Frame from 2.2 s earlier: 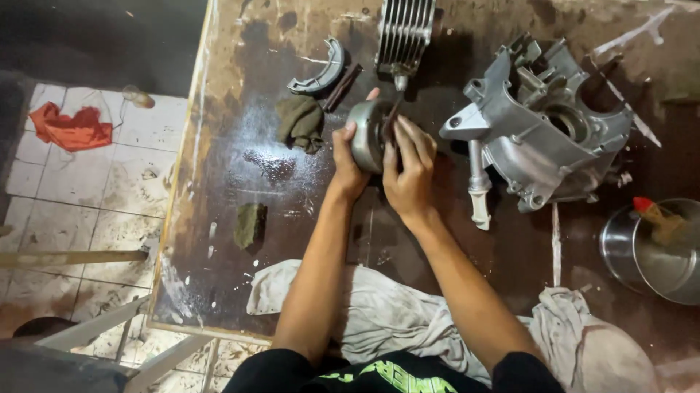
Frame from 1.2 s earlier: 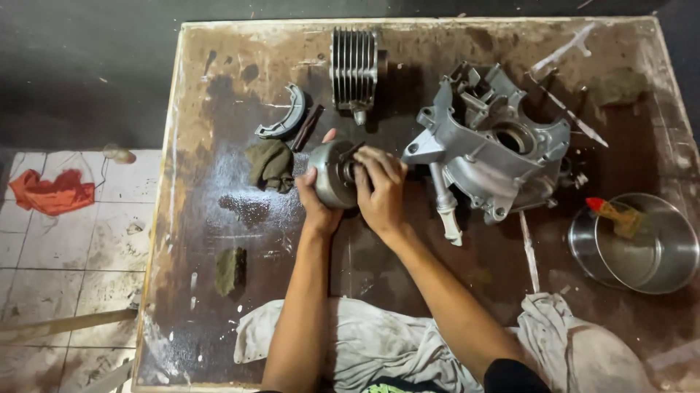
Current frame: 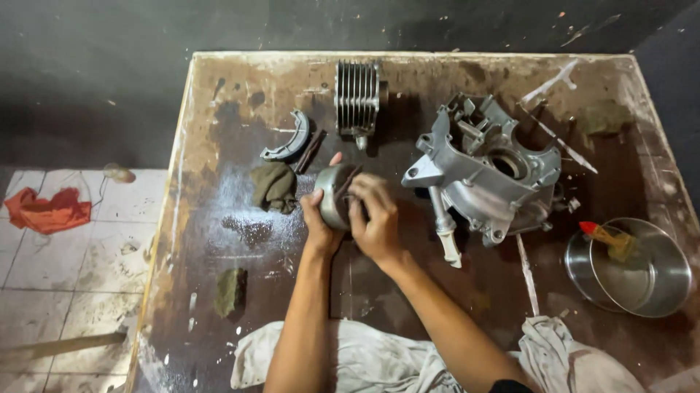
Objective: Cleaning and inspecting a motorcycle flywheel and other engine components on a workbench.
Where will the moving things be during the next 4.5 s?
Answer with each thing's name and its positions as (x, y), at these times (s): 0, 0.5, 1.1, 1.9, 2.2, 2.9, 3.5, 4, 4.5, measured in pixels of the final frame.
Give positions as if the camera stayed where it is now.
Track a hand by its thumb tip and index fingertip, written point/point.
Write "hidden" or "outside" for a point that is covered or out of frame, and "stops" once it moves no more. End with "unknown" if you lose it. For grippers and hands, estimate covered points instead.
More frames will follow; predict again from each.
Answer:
folded brown sandpaper: (349, 181) (352, 177) (350, 177) (346, 186) (331, 204) (348, 192) (341, 223) (343, 210) (350, 200)
left hand: (314, 190)/(335, 156) (316, 189)/(337, 154) (314, 192)/(334, 158) (311, 192)/(334, 159) (310, 195)/(331, 161) (293, 187)/(322, 159) stops
right hand: (347, 205)/(347, 195) (355, 199)/(353, 187) (355, 198)/(352, 191) (356, 201)/(352, 191) (349, 213)/(343, 200) (349, 215)/(347, 204) (347, 217)/(347, 213) (349, 215)/(350, 204) (355, 210)/(354, 201)

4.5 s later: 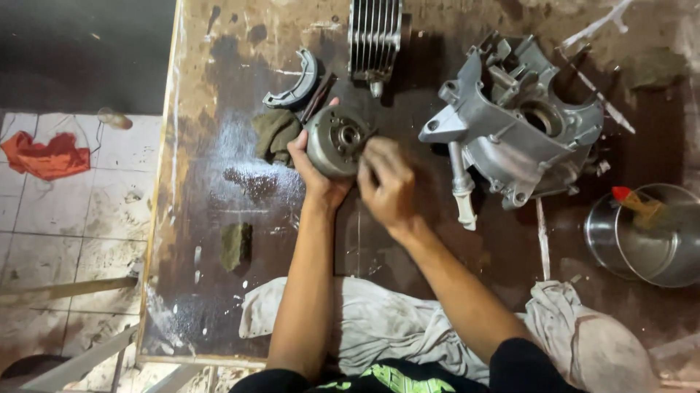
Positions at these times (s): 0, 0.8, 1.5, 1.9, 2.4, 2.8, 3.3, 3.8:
round metal flywheel: (338, 141) (341, 148) (346, 148) (340, 152) (339, 151) (346, 155) (351, 163) (356, 167)
folded brown sandpaper: (362, 146) (355, 138) (362, 126) (352, 140) (407, 133) (374, 152) (369, 145) (387, 165)
left hand: (300, 130)/(335, 99) (314, 139)/(338, 102) (318, 144)/(345, 105) (314, 145)/(342, 107) (298, 139)/(350, 103) (304, 140)/(355, 114) (308, 142)/(364, 121) (316, 145)/(374, 128)
right hand: (367, 159)/(367, 148) (363, 153)/(361, 138) (367, 148)/(364, 136) (364, 156)/(362, 141) (410, 125)/(410, 123) (378, 141)/(377, 137) (372, 150)/(373, 141) (379, 163)/(381, 155)

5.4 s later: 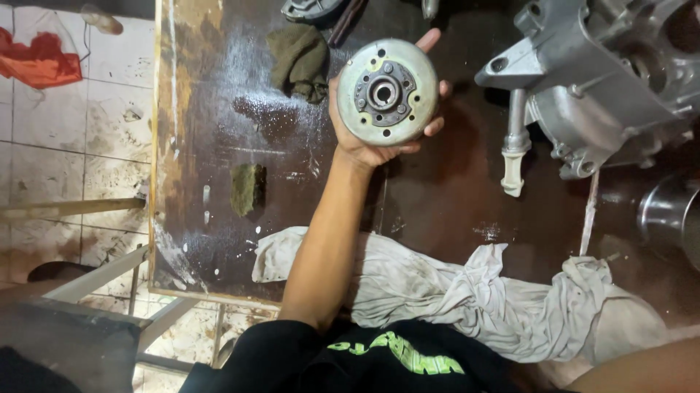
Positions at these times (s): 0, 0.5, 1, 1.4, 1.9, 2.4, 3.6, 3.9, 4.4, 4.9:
round metal flywheel: (387, 93) (387, 81) (383, 78) (385, 74) (366, 77) (366, 61) stops
folded brown sandpaper: hidden hidden hidden (400, 108) (399, 113) (386, 87) (403, 75) (401, 94) (386, 99) (386, 94)
left hand: (337, 68)/(433, 34) (330, 64)/(403, 18) (326, 64)/(397, 21) (338, 62)/(396, 18) (329, 72)/(370, 24) (316, 62)/(362, 42) (317, 62)/(354, 41) (328, 63)/(355, 42) (322, 58)/(368, 36) (326, 59)/(372, 33)

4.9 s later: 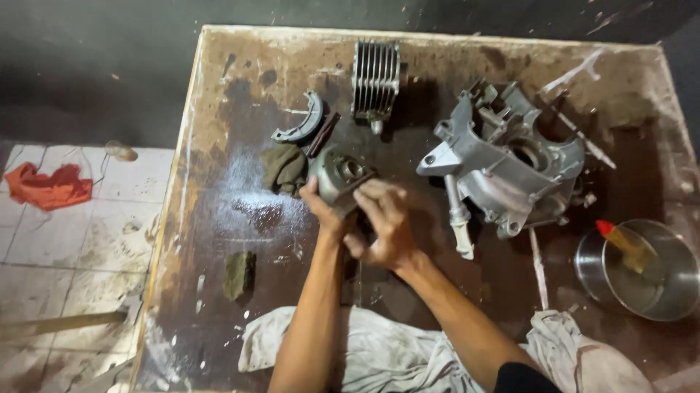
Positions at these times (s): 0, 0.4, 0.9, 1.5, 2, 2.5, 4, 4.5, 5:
round metal flywheel: (340, 179) (342, 174) (336, 181) (347, 178) (354, 190) (361, 188) (369, 197) (375, 196) (384, 189)
folded brown sandpaper: (354, 189) (372, 175) (361, 179) (373, 178) (366, 170) (371, 166) hidden hidden hidden
left hand: (310, 176)/(341, 159) (302, 179)/(328, 161) (299, 184)/(327, 161) (305, 185)/(334, 164) (330, 188)/(361, 157) (339, 188)/(368, 166) (344, 185)/(375, 160) (354, 185)/(382, 160) (362, 176)/(386, 153)

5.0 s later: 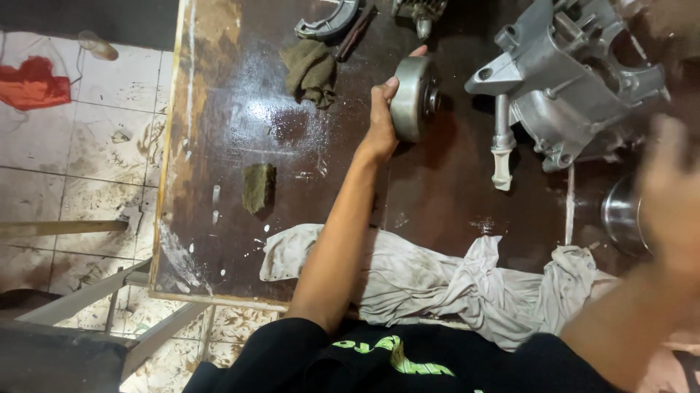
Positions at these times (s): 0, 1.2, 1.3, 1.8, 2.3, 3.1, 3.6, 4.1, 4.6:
round metal flywheel: (415, 99) (415, 107) (419, 101) (407, 101) (398, 98) (405, 88) (390, 79) (410, 77) (403, 83)
folded brown sandpaper: hidden (424, 65) (427, 64) (414, 83) (383, 111) (422, 47) (392, 90) (375, 95) (425, 71)
left hand: (391, 80)/(424, 51) (384, 74)/(435, 72) (392, 86)/(418, 77) (378, 68)/(423, 70) (365, 67)/(407, 65) (371, 69)/(414, 61) (355, 62)/(409, 33) (361, 72)/(421, 35) (373, 66)/(414, 30)

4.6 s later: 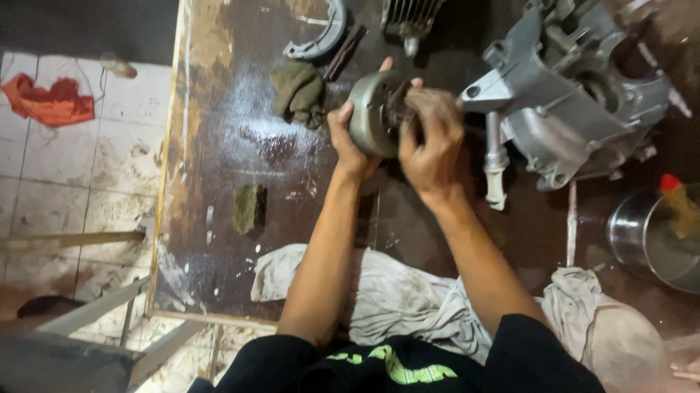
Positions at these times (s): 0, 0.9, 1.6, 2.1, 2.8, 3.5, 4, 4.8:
round metal flywheel: (380, 114) (375, 112) (379, 103) (389, 108) (371, 100) (364, 104) (356, 103) (360, 110)
folded brown sandpaper: (398, 103) (386, 111) (392, 106) (414, 93) (399, 100) (395, 106) (379, 119) outside
left hand: (346, 100)/(389, 63) (350, 98)/(386, 54) (353, 97)/(383, 48) (359, 103)/(386, 46) (331, 93)/(372, 71) (339, 110)/(347, 65) (333, 107)/(345, 65) (326, 108)/(347, 66)
right hand: (402, 114)/(409, 101) (379, 137)/(403, 95) (385, 128)/(404, 93) (418, 103)/(421, 94) (397, 119)/(398, 104) (394, 125)/(398, 114) (388, 128)/(389, 121) (699, 207)/outside

